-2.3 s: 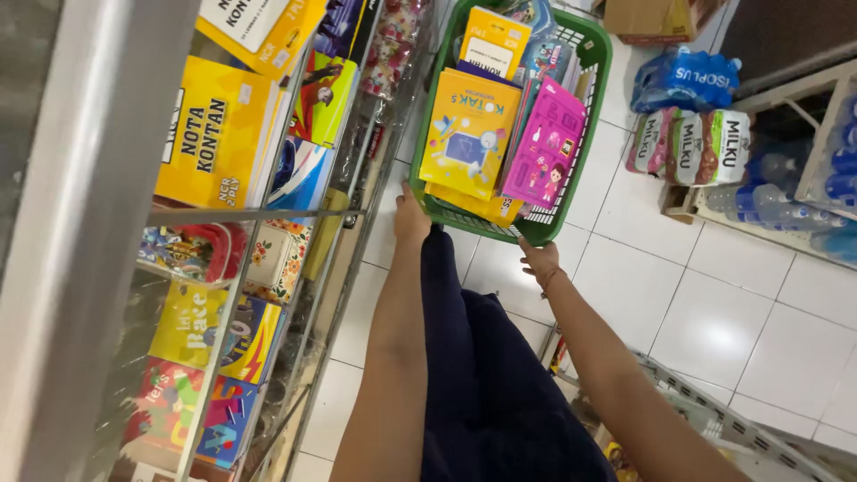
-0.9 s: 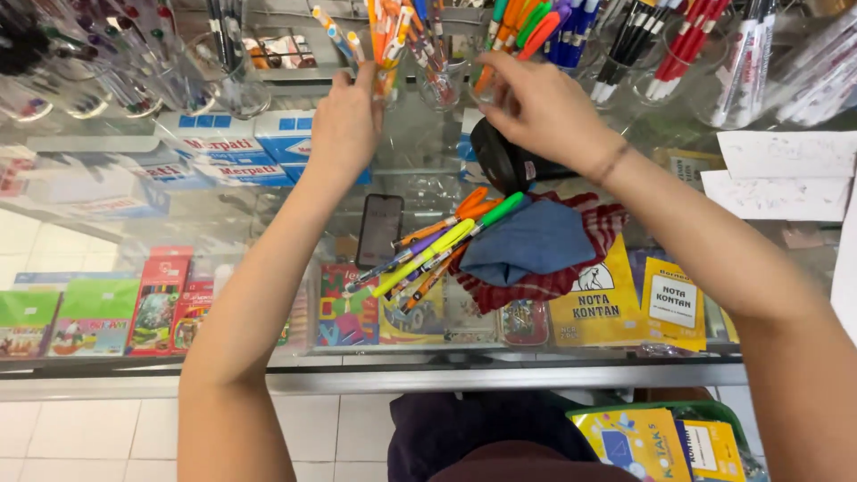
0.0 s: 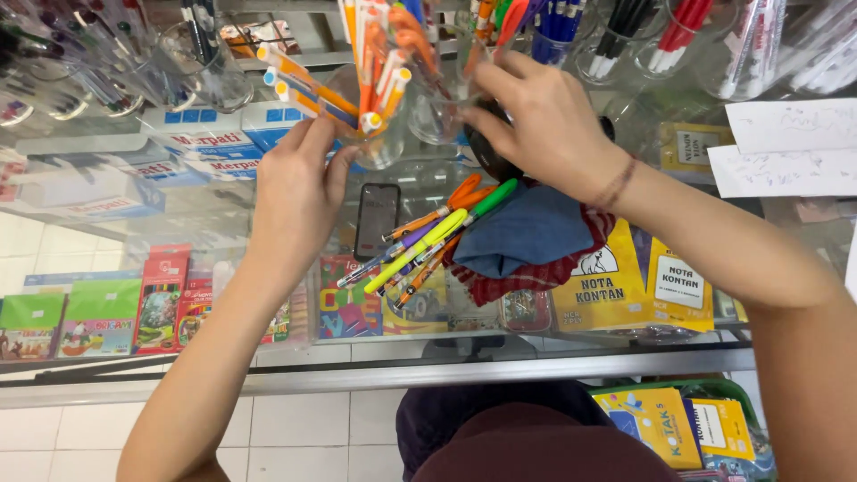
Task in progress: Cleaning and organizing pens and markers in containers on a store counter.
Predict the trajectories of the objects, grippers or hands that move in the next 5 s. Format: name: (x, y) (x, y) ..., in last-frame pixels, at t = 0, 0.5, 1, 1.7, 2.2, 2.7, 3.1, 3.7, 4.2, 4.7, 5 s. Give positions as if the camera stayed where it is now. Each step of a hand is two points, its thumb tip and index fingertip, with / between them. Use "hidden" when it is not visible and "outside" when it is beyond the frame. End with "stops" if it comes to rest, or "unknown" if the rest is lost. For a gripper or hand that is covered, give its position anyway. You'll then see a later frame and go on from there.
clear cup of orange-and-white pens: (362, 114) (656, 136) (745, 168) (716, 166) stops
clear cup of blue and orange pens: (435, 96) (761, 165) (845, 205) (818, 185) stops
clear cup of multicolored pens: (489, 40) (489, 40) (489, 40) (495, 36) (466, 35) (584, 172) (678, 303) (776, 272) (772, 251) (759, 273) (697, 252)
bunch of colorful capped pens: (418, 244) (418, 244) (418, 244) (418, 244) (418, 244) (418, 244) (418, 244) (427, 221) (399, 217) (287, 213) (164, 212)
left hand: (351, 151)/(338, 133) (627, 167)/(624, 145) (722, 187)/(719, 169) (484, 53)/(482, 26) (441, 44)/(446, 32) (503, 203)/(545, 174) (534, 282)/(546, 222) (436, 257)/(435, 190) (399, 245)/(418, 183) (293, 249)/(299, 195) (176, 256)/(172, 200)
right hand: (466, 117)/(483, 92) (760, 208)/(796, 197) (838, 243)/outside (807, 256)/outside (838, 265)/outside (617, 285)/(681, 188) (635, 340)/(664, 289) (721, 277)/(778, 257) (717, 267)/(751, 251) (764, 340)/(775, 334) (675, 253)/(691, 239)

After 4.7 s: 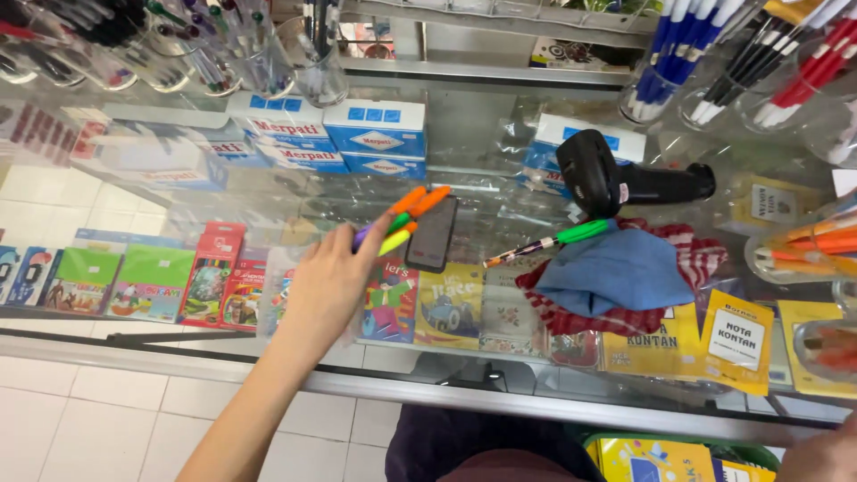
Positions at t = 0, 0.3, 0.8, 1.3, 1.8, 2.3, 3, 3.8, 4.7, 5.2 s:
clear cup of multicolored pens: (828, 351) (792, 331) (821, 325) stops
bunch of colorful capped pens: (382, 234) (263, 216) (208, 218) (155, 219) (132, 223) (139, 213) (144, 226) stops
green-capped patterned pen: (549, 242) (549, 242) (517, 248) (520, 225) (226, 229) (211, 220) stops
blue cloth: (613, 272) (613, 272) (613, 272) (576, 245) (534, 206) (534, 206) (534, 206) (468, 169) (450, 224) (464, 170)
red checked cloth: (663, 281) (663, 281) (663, 281) (663, 281) (663, 281) (663, 281) (663, 281) (585, 263) (686, 240) (686, 240)
black barcode scanner: (623, 178) (623, 178) (623, 178) (623, 178) (623, 178) (623, 178) (620, 169) (679, 152) stops
left hand: (371, 265)/(387, 215) (255, 256)/(263, 203) (199, 251)/(204, 201) (139, 245)/(135, 190) (163, 244)/(150, 201) (158, 234)/(162, 198) (472, 291)/(519, 259) (432, 193)/(461, 158) (345, 220)/(339, 158) (446, 225)/(450, 176)
right hand: (824, 420)/(835, 415) (757, 324)/(777, 313) (534, 284)/(518, 252) (511, 237)/(518, 220) (236, 243)/(230, 240) (258, 264)/(232, 234) (591, 251)/(587, 184) (566, 297)/(551, 249) (514, 250)/(506, 183) (465, 237)/(475, 183)

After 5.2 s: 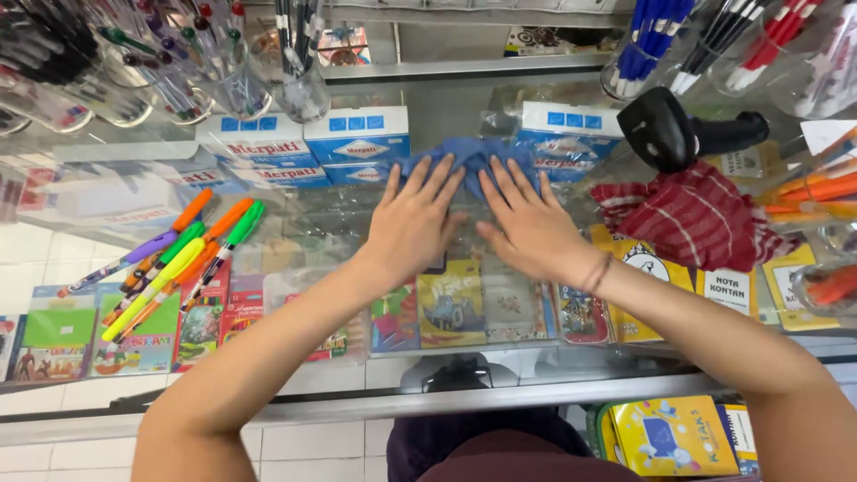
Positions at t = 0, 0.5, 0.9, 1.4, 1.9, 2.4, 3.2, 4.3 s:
blue cloth: (466, 163) (459, 54) (523, 65) (494, 285) (483, 276) (411, 69) (417, 337) (557, 71)
left hand: (463, 220)/(461, 171) (449, 79)/(456, 49) (523, 88)/(536, 81) (486, 357)/(498, 327) (438, 349)/(464, 310) (405, 100)/(398, 74) (347, 398)/(388, 368) (530, 94)/(552, 74)
right hand: (483, 230)/(485, 176) (491, 88)/(474, 55) (560, 109)/(545, 74) (580, 345)/(523, 303) (502, 364)/(482, 298) (415, 106)/(410, 71) (482, 395)/(426, 365) (581, 112)/(568, 80)

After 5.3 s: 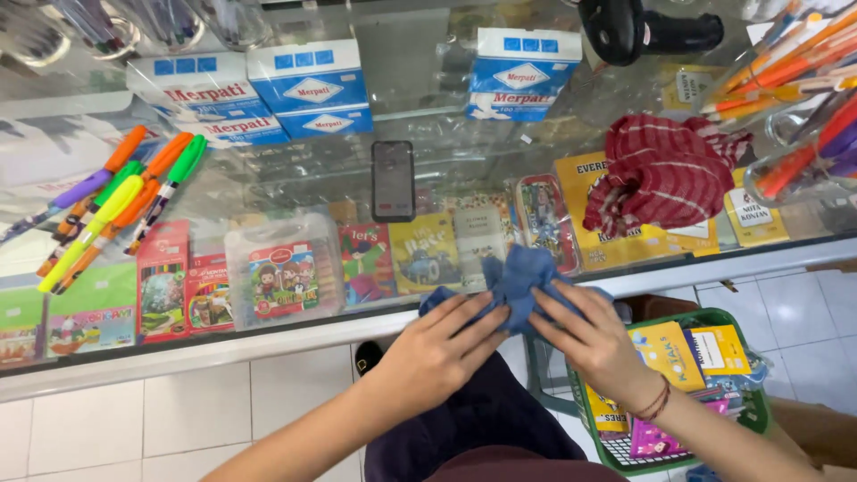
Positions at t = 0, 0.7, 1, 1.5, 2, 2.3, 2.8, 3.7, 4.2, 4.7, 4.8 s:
blue cloth: (516, 288) (264, 332) (192, 346) (400, 318) (585, 291) (467, 302) (299, 342) (52, 344) outside outside outside
red checked cloth: (666, 174) (666, 174) (666, 174) (666, 174) (666, 174) (666, 174) (666, 174) (666, 174) (636, 136) (366, 295) (370, 303)
left hand: (471, 356)/(499, 327) (200, 399)/(221, 376) (149, 399)/(166, 384) (357, 363)/(368, 347) (531, 338)/(539, 318) (415, 343)/(423, 331) (234, 375)/(256, 359) (63, 367)/(39, 358) outside (370, 349)/(361, 276) (348, 333)/(345, 294)
right hand: (561, 337)/(534, 311) (285, 379)/(253, 364) (220, 396)/(182, 378) (437, 354)/(418, 344) (592, 315)/(580, 315) (487, 335)/(475, 331) (323, 366)/(302, 355) (377, 320)/(338, 279) (623, 184)/(633, 158) (436, 310)/(412, 208) (437, 255)/(426, 198)

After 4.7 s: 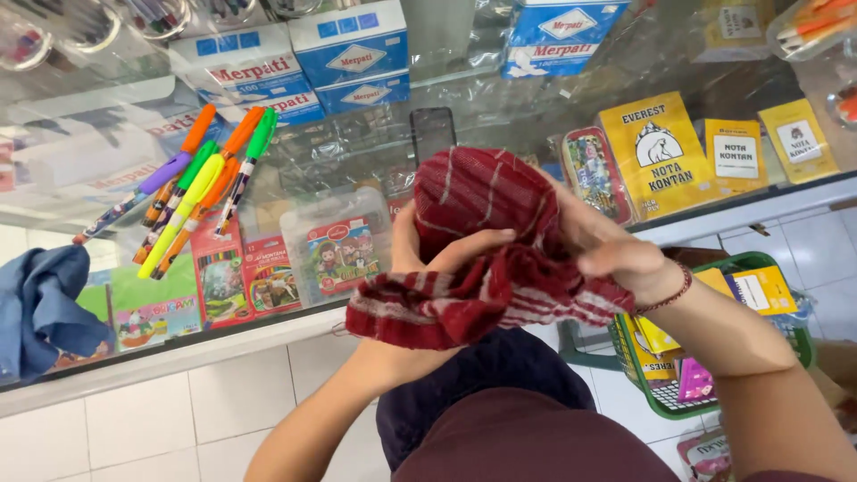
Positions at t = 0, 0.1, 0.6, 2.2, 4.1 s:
red checked cloth: (485, 254) (485, 264) (520, 182) (454, 22) (448, 24)
left hand: (499, 305)/(491, 233) (481, 290)/(483, 250) (451, 238)/(437, 153) (455, 12)/(447, 6) unknown
right hand: (561, 262)/(519, 165) (543, 212)/(519, 158) (575, 179)/(646, 94) (489, 6)/(492, 8) (466, 15)/(461, 4)

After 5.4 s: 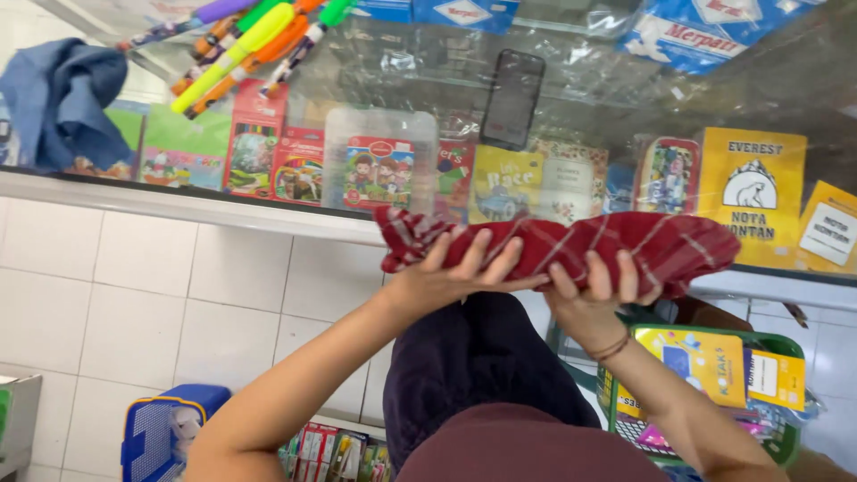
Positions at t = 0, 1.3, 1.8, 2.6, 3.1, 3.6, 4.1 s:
clear cup of multicolored pens: outside outside outside outside outside outside (691, 215)
blue cloth: (64, 104) (64, 104) (64, 104) (64, 104) (64, 104) (64, 104) (47, 116)
red checked cloth: (562, 248) (804, 219) outside outside stops
left hand: (504, 266)/(542, 274) (444, 288)/(480, 258) (668, 218)/(717, 194) (827, 230)/outside (531, 170)/(592, 106) (326, 92)/(314, 6) (59, 138)/(39, 119)
right hand: (547, 277)/(554, 267) (760, 263)/(766, 229) (829, 223)/outside outside outside outside (668, 291)/(661, 181)

